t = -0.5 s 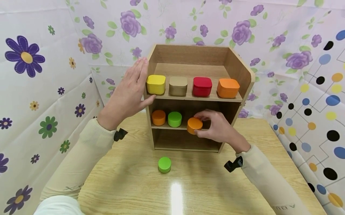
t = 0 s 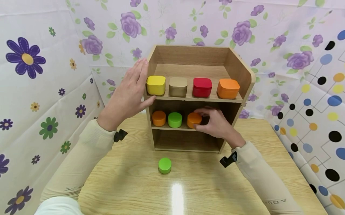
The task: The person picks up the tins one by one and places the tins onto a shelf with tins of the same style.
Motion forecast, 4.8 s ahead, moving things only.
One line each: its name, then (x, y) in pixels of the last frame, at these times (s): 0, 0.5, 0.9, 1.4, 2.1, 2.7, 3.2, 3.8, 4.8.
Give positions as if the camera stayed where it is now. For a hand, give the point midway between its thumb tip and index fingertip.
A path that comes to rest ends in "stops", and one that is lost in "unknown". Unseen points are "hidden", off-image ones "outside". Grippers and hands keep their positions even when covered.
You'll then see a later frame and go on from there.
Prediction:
round green tin: (165, 165) (165, 165) (165, 165) (165, 165) (165, 165) (165, 165) (165, 167) (181, 168) (208, 148)
right hand: (192, 120) (191, 119) (192, 119) (196, 127) (176, 154) (162, 163) (162, 166) (178, 168) (204, 146)

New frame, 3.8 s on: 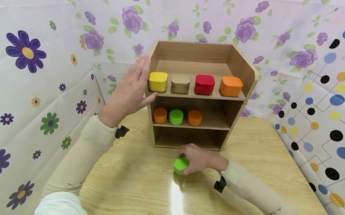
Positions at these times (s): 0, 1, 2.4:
round green tin: (182, 165) (209, 145) hidden
right hand: (178, 165) (205, 144) unknown

